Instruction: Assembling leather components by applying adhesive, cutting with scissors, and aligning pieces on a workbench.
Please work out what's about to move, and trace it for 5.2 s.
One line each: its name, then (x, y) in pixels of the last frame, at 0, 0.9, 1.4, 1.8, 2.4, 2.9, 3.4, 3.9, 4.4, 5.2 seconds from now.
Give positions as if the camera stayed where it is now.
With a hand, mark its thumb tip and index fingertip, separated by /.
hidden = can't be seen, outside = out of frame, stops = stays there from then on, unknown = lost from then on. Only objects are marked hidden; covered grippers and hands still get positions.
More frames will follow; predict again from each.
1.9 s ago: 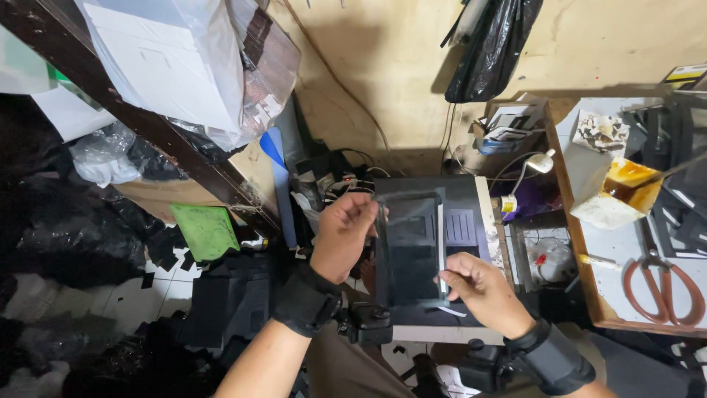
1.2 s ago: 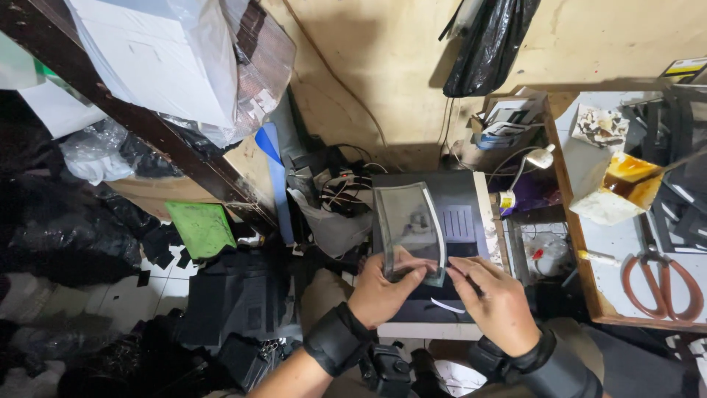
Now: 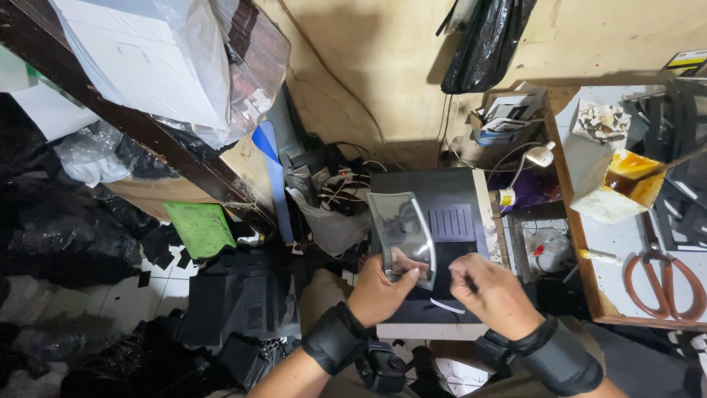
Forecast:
clear plastic window pocket with black border: (403, 238) (405, 235) (373, 245) (287, 228) (423, 245) (537, 242) (543, 247) (461, 281) (449, 303) (448, 301)
long white tape backing strip: (425, 232) (430, 230) (466, 266) hidden hidden hidden hidden hidden hidden hidden
left hand: (416, 269)/(420, 275) (421, 273)/(429, 276) (331, 256)/(327, 258) (296, 255)/(292, 259) (446, 285)/(447, 284) (440, 258)/(434, 255) (410, 253)/(410, 252) (429, 274)/(424, 273) (395, 311)/(387, 304) (393, 286)/(389, 295)
right hand: (457, 281)/(458, 278) (448, 277)/(452, 278) (507, 283)/(507, 279) (451, 321)/(459, 323) (454, 292)/(448, 261) (550, 262)/(556, 255) (565, 267)/(572, 261) (500, 299)/(499, 275) (503, 292)/(506, 277) (505, 291)/(506, 293)

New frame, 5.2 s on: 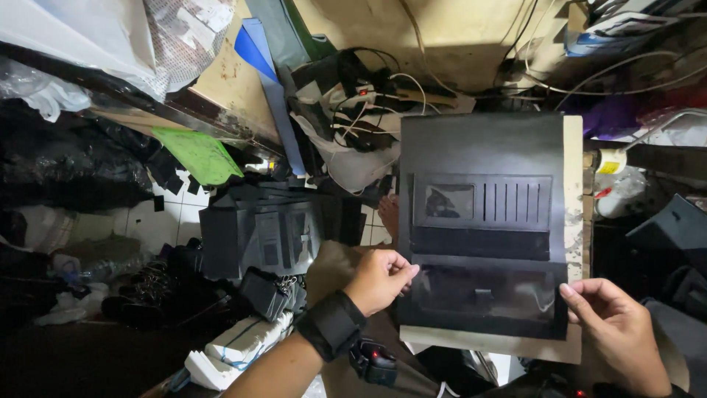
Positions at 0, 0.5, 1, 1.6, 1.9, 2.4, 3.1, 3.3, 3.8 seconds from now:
clear plastic window pocket with black border: (486, 294) (483, 290) (470, 287) (466, 284) (465, 283) (467, 268) (465, 272) stops
left hand: (418, 267)/(411, 277) (417, 262)/(411, 274) (410, 263)/(403, 272) (404, 264)/(399, 273) (402, 263)/(401, 270) (403, 251)/(390, 254) (404, 275)/(410, 246) (404, 275)/(409, 246) (404, 280)/(411, 253)
right hand: (567, 291)/(568, 292) (560, 287)/(563, 277) (545, 287)/(553, 276) (538, 284)/(538, 271) (535, 282)/(535, 264) (548, 279)/(544, 260) (535, 281)/(532, 251) (535, 278)/(534, 253) (538, 285)/(532, 257)

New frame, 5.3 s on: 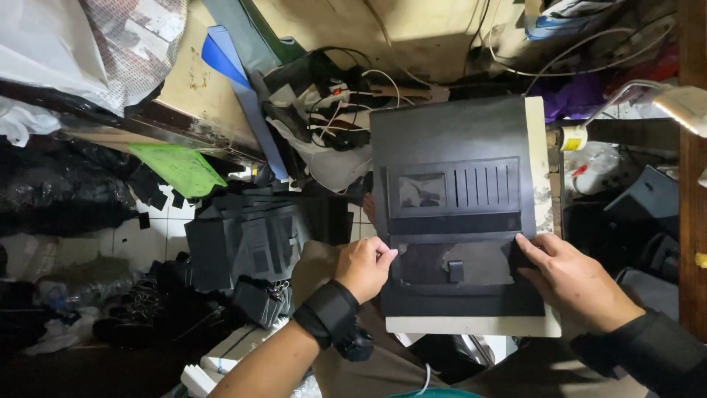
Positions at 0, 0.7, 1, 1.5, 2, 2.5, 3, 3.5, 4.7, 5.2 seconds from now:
left hand: (395, 252)/(386, 262) (399, 249)/(383, 251) (399, 255)/(393, 243) (395, 276)/(391, 237) (393, 279)/(391, 236) (397, 276)/(397, 236) (401, 275)/(398, 239) (403, 272)/(398, 236) (434, 294)/(448, 275) (422, 290)/(430, 277)
right hand: (523, 273)/(519, 237) (528, 264)/(519, 233) (528, 258)/(516, 234) (513, 269)/(513, 240) (513, 282)/(513, 241) (513, 270)/(515, 230) (511, 273)/(515, 241) (503, 276)/(522, 252) (470, 280)/(498, 203) (507, 274)/(527, 198)

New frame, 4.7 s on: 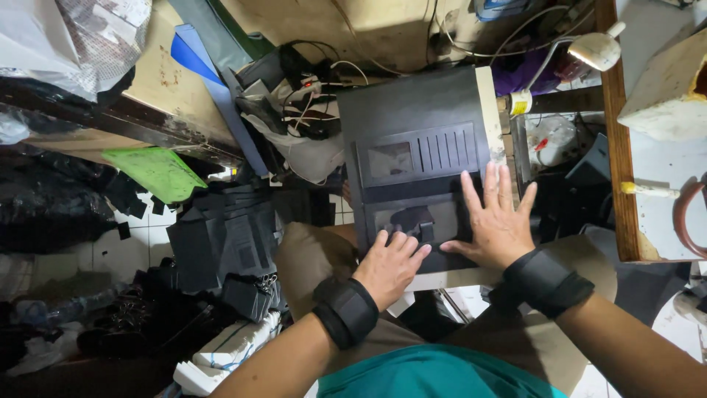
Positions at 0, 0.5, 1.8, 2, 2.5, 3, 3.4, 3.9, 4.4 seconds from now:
left hand: (413, 268)/(425, 248) (402, 265)/(408, 252) (470, 213)/(478, 192) (445, 231)/(459, 197) (384, 204)/(382, 205) (390, 205)/(387, 209) (386, 203)/(387, 208) (385, 201)/(386, 206) (436, 237)/(432, 236)
right hand: (446, 251)/(465, 175) (480, 243)/(491, 169) (496, 242)/(489, 222) (501, 237)/(491, 223) (412, 234)/(391, 218) (413, 242)/(399, 229) (409, 258)/(397, 241) (411, 251)/(407, 245) (459, 238)/(462, 244)

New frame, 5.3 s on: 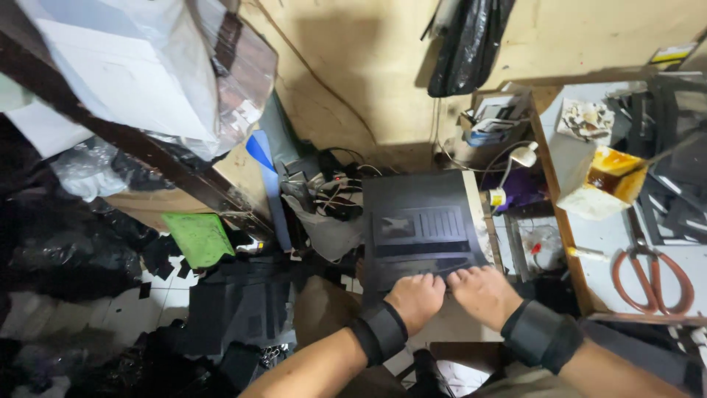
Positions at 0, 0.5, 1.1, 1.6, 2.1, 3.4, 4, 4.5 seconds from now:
black leather folder cover with card slots: (422, 234) (389, 218) (139, 316) (218, 304) (229, 310) stops
black leather folder cover with card slots: hidden hidden hidden hidden hidden outside (607, 339) (534, 395)
left hand: (432, 291)/(434, 291) (337, 236)/(344, 238) (59, 309)/(50, 307) (225, 304)/(229, 308) (302, 256)/(301, 250) (322, 289)/(319, 284) (368, 294)/(364, 279) outside/(424, 319)
right hand: (459, 288)/(457, 285) (420, 222)/(419, 201) (401, 245)/(391, 224) (402, 264)/(393, 243) (427, 260)/(421, 246) (557, 346)/(558, 337) (631, 346)/(598, 330) (592, 287)/(531, 296)

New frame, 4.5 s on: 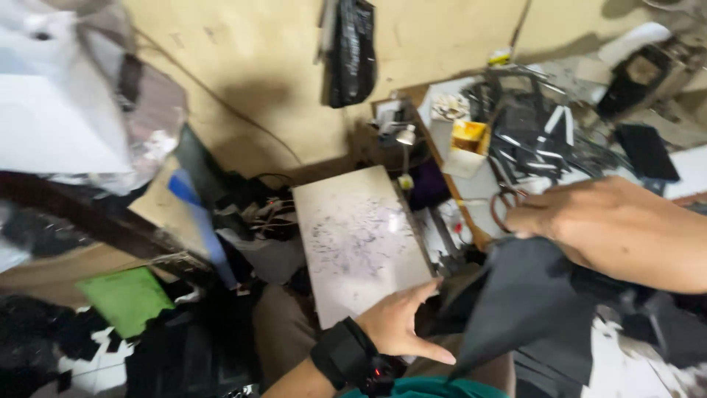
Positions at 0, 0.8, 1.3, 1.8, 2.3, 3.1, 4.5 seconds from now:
black leather folder cover with card slots: (530, 304) (402, 253) (414, 261) (415, 265) (414, 260) (417, 261) (362, 251)
left hand: (445, 349)/(444, 274) (428, 296)/(431, 308) (450, 321)/(449, 293) (440, 287)/(438, 287) (426, 286)/(418, 283) (468, 272)/(456, 272) (256, 221)/(249, 233)
right hand: (559, 221)/(521, 236) (444, 254)/(446, 246) (472, 274)/(470, 266) (485, 274)/(484, 268) (481, 242)/(477, 248) (475, 254)/(465, 229) (483, 259)/(477, 229)

